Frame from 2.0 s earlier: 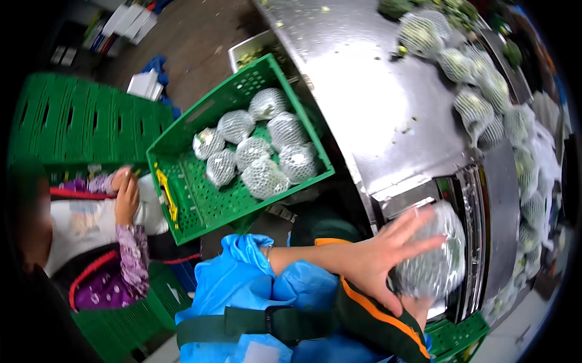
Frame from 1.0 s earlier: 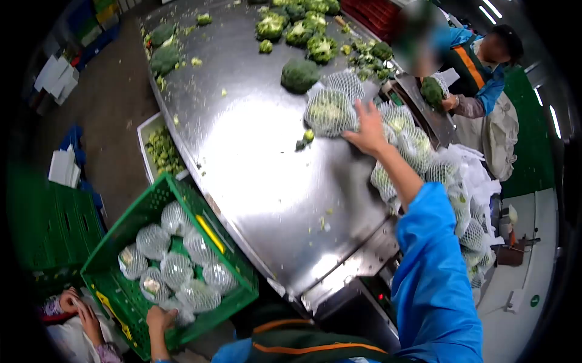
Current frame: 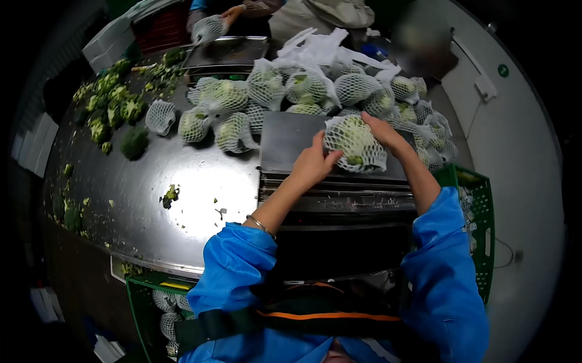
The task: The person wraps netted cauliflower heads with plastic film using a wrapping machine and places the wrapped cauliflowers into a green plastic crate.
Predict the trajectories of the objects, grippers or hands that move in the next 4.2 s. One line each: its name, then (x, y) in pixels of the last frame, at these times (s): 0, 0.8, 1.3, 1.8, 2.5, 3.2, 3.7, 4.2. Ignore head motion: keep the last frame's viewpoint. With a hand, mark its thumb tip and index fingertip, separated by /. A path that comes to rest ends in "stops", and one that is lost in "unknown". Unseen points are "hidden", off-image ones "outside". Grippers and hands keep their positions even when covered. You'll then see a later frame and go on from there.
netted cauliflower head: (355, 142) (379, 152) (348, 152) (358, 268) (345, 286) outside outside hidden
netted cauliflower head: (194, 124) (194, 124) (194, 124) (194, 124) (194, 124) (194, 124) (194, 124) (186, 136)
left hand: (337, 151)/(321, 128) (290, 182)/(294, 195) (325, 170)/(331, 126) (321, 299)/(323, 294) (330, 281)/(334, 278) outside outside (137, 327)/(126, 327)
right hand: (364, 111)/(364, 121) (464, 195)/(462, 198) (368, 173)/(362, 144) (394, 277)/(385, 273) (365, 271)/(364, 274) (223, 294)/(220, 283) (203, 172)/(195, 154) (195, 143)/(191, 131)

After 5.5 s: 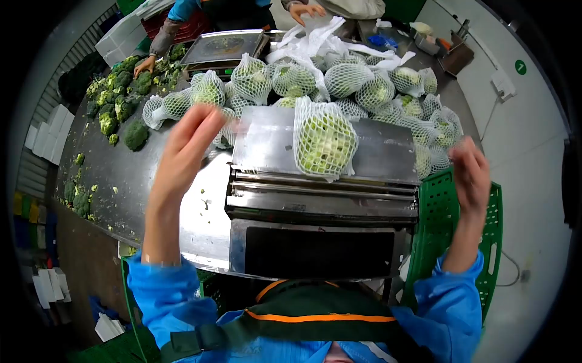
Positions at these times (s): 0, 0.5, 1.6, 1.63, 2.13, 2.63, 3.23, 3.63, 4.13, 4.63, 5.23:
netted cauliflower head: (324, 138) (334, 167) (328, 292) (331, 291) (196, 293) (199, 355) (169, 347) stops
netted cauliflower head: hidden (187, 150) (187, 150) (187, 150) (187, 150) (187, 150) (178, 150) (303, 138) (315, 147) (315, 147) (329, 257)
left hand: (229, 127)/(235, 123) (300, 192)/(306, 129) (303, 286)/(306, 284) (310, 286)/(316, 283) (208, 315)/(173, 286) (202, 347)/(197, 348) (137, 304)/(129, 300) (269, 165)/(264, 129) (268, 193)/(251, 193) (238, 112)/(241, 103) (294, 278)/(300, 241)
right hand: (451, 155)/(447, 152) (358, 190)/(359, 153) (350, 283)/(346, 288) (350, 282)/(347, 286) (218, 328)/(216, 295) (182, 213)/(187, 205) (166, 156)/(162, 134) (315, 111)/(299, 122) (373, 201)/(382, 205) (409, 123)/(405, 120) (354, 276)/(347, 250)

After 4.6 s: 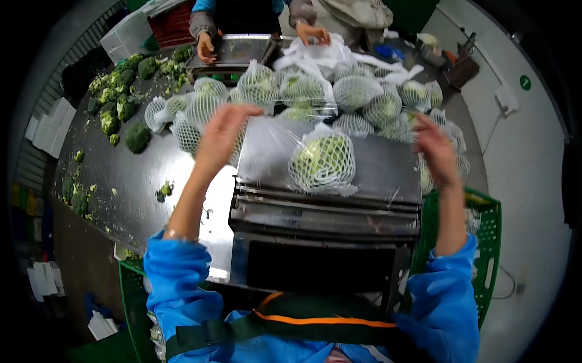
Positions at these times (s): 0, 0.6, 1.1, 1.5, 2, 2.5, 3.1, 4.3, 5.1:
netted cauliflower head: (322, 161) (333, 273) (313, 271) (319, 306) (167, 328) outside outside hidden hidden
netted cauliflower head: hidden (184, 200) (184, 200) (184, 200) (184, 200) (184, 200) (182, 208) (354, 161) (339, 276)
left hand: (248, 126)/(252, 116) (299, 295)/(306, 258) (249, 251)/(253, 258) (303, 307)/(306, 298) (168, 336)/(163, 307) outside (176, 213)/(167, 219) (242, 202)/(244, 215) (304, 291)/(306, 243)
right hand: (420, 145)/(417, 141) (357, 293)/(350, 267) (380, 269)/(371, 274) (345, 294)/(345, 299) (215, 318)/(213, 307) (179, 234)/(178, 227) (171, 206)/(180, 193) (439, 235)/(439, 236) (365, 299)/(356, 260)

